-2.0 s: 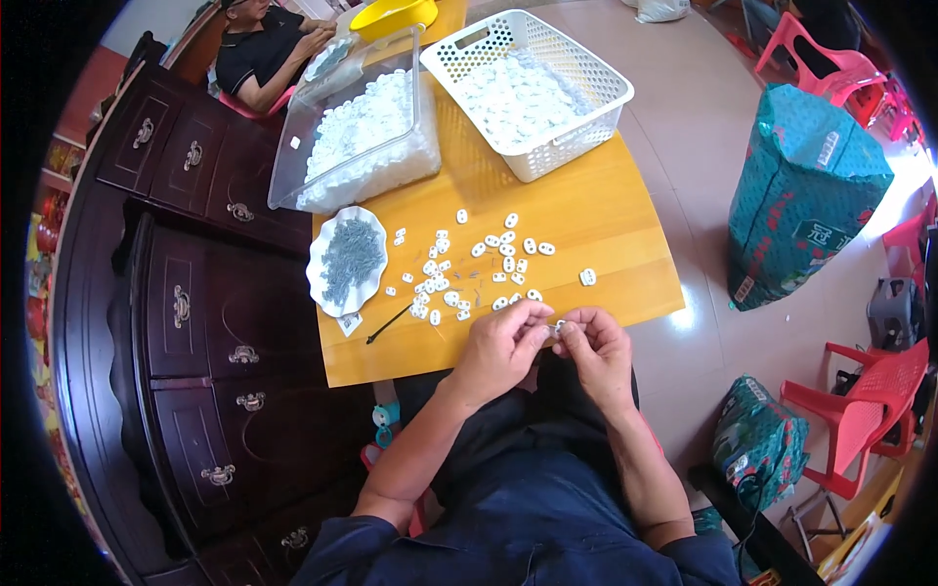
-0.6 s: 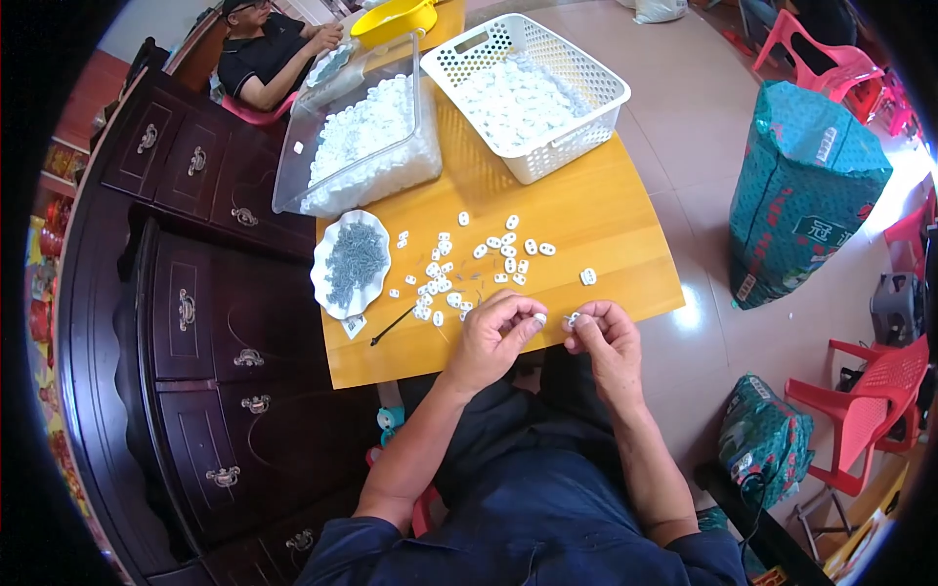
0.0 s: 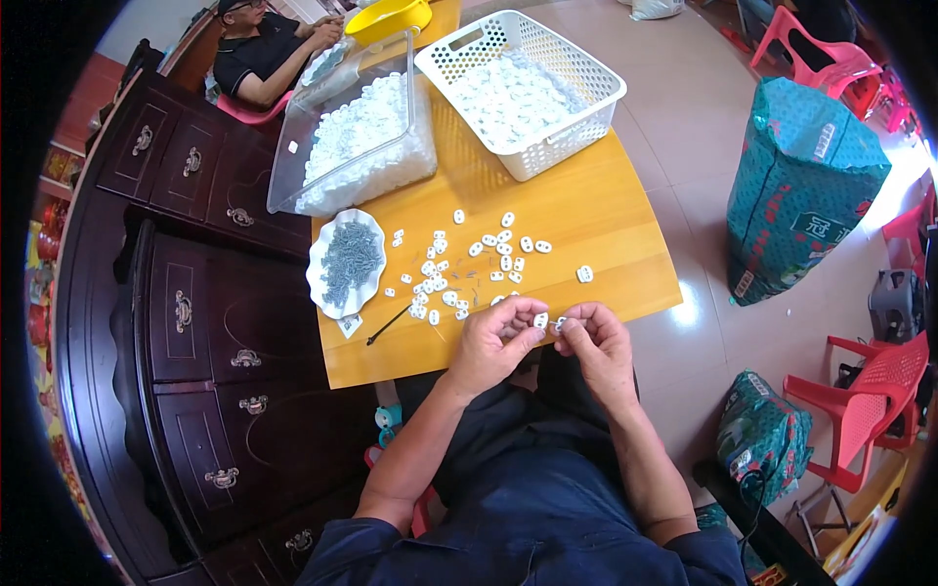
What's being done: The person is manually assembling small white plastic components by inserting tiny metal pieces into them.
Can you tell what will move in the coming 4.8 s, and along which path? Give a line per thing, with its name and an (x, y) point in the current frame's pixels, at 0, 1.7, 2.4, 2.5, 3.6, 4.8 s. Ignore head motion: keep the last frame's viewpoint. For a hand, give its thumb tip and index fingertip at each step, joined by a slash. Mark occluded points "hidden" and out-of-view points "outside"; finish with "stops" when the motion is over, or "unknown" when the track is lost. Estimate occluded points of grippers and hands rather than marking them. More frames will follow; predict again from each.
white plastic base with metal inserts: (560, 325) (557, 322) (553, 346) (553, 347) (554, 330) (555, 327)
white two-hole plastic cover: (541, 319) (554, 320) (552, 341) (553, 342) (554, 326) (555, 322)
left hand: (539, 330)/(541, 310) (556, 333)/(555, 303) (554, 351)/(552, 328) (554, 352)/(552, 329) (546, 339)/(544, 339) (548, 333)/(548, 338)
right hand: (567, 322)/(564, 318) (566, 316)/(556, 320) (570, 333)/(547, 341) (570, 333)/(547, 341) (566, 328)/(549, 336) (569, 326)/(549, 332)

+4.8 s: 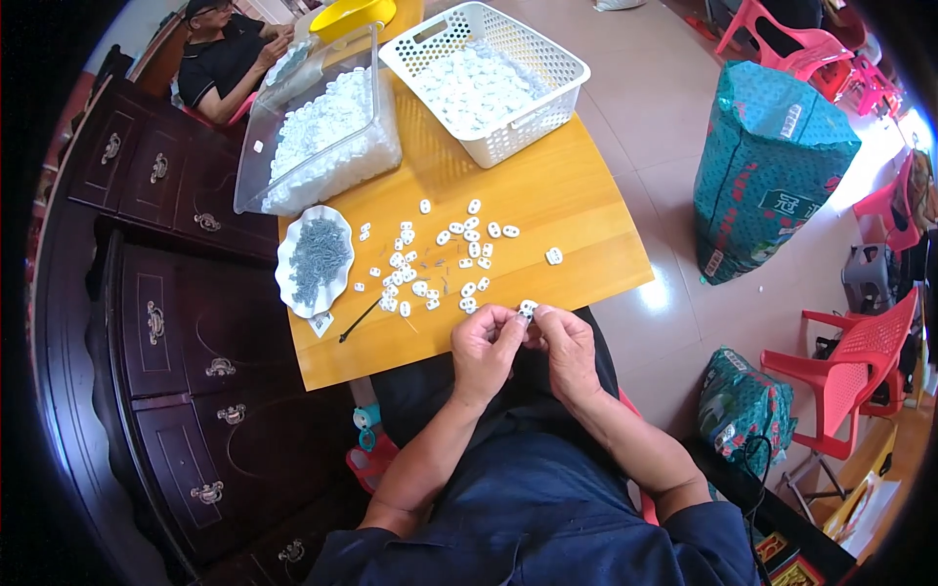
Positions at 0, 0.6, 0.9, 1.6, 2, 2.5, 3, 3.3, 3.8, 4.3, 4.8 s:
white plastic base with metal inserts: (528, 311) (527, 313) (526, 313) (518, 325) (517, 328) (516, 327) (520, 325) (523, 327) (578, 256) (575, 245) (575, 245)
white two-hole plastic cover: (528, 306) (527, 308) (526, 309) (518, 319) (517, 324) (516, 324) (520, 322) (522, 324) (577, 253) (574, 243) (574, 243)
left hand: (521, 317)/(522, 323) (521, 320)/(520, 325) (521, 321)/(520, 327) (518, 336)/(512, 302) (517, 337)/(516, 313) (517, 333)/(518, 317) (521, 331)/(521, 317) (523, 336)/(522, 317) (456, 312)/(449, 294) (456, 302)/(452, 286) (467, 328)/(455, 316)
right hand: (542, 309)/(522, 317) (541, 309)/(522, 320) (541, 310)/(522, 321) (533, 316)/(519, 332) (531, 320)/(516, 337) (531, 321)/(517, 337) (535, 321)/(519, 334) (539, 321)/(524, 332) (588, 244)/(599, 250) (593, 230)/(601, 224) (561, 311)/(566, 303)

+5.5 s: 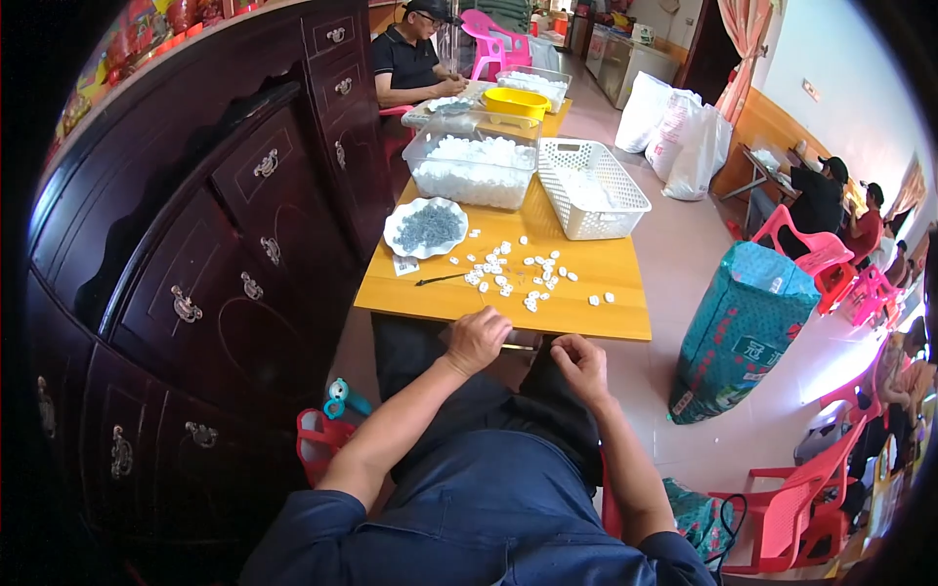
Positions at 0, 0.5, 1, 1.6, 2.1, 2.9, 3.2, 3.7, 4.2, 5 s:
left hand: (511, 328)/(507, 327) (543, 351)/(539, 349) (538, 348)/(535, 348) (534, 341)/(531, 344) (526, 329)/(520, 332) (528, 339)/(525, 337) (526, 337)/(523, 337) (526, 332)/(521, 333) stops
right hand: (557, 348)/(559, 345) (553, 347)/(546, 356) (545, 352)/(541, 357) (564, 296)/(565, 296) (569, 291)/(570, 287) (539, 335)/(534, 344) (534, 337)/(532, 344) (537, 330)/(537, 334) (554, 280)/(556, 279) (557, 278)/(558, 275)

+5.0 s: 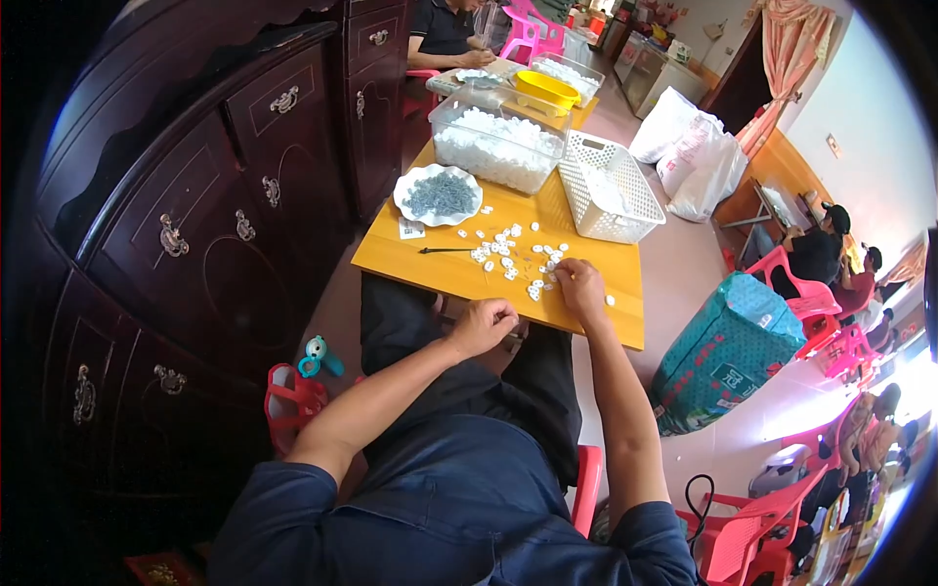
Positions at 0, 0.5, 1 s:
small white plastic piece: (554, 275) (561, 281) (516, 292)
left hand: (516, 317)/(512, 318) (514, 313)/(510, 314) (502, 299)/(498, 301)
right hand: (560, 270)/(561, 267) (561, 278)/(568, 277) (524, 292)/(528, 289)

